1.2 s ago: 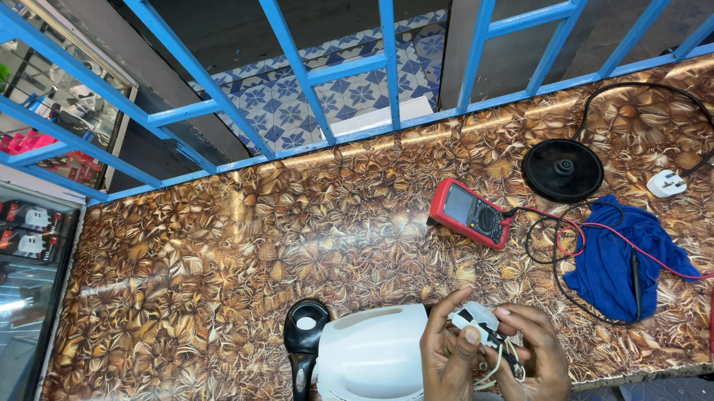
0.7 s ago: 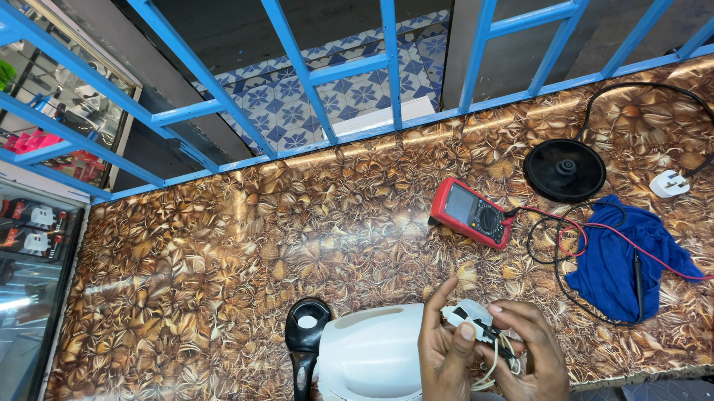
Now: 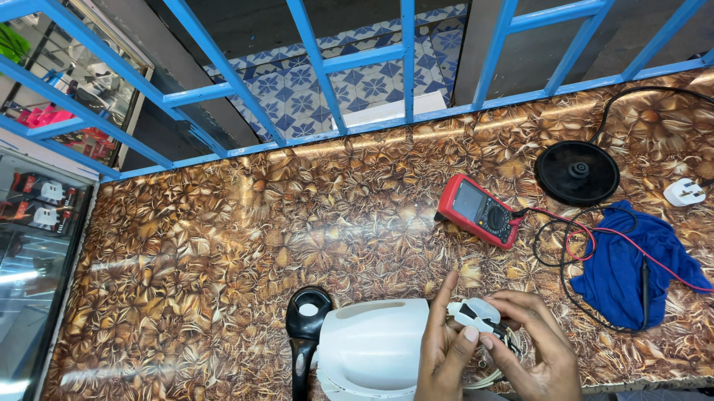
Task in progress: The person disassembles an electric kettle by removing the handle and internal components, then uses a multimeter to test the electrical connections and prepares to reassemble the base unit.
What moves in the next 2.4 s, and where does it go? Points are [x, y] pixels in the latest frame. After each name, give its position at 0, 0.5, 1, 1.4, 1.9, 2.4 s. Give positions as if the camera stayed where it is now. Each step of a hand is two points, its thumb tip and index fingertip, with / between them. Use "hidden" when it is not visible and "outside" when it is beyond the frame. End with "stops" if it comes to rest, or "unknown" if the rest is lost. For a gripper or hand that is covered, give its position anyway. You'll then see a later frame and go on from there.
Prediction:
white electric kettle body: [377, 350] [382, 356] [387, 339] [399, 335] [416, 341] [424, 333]
white and black kettle switch assembly with wires: [477, 316] [505, 308] [493, 310] [426, 309] [476, 302] [490, 307]
left hand: [473, 328]/[452, 272] outside/[396, 368] [378, 365]/[382, 338] [393, 333]/[379, 286] [362, 347]/[356, 335] [422, 365]/[426, 339]
right hand: [487, 334]/[486, 302] [514, 328]/[525, 295] [507, 330]/[519, 296] [426, 323]/[429, 298] [478, 314]/[495, 299] [490, 319]/[513, 305]

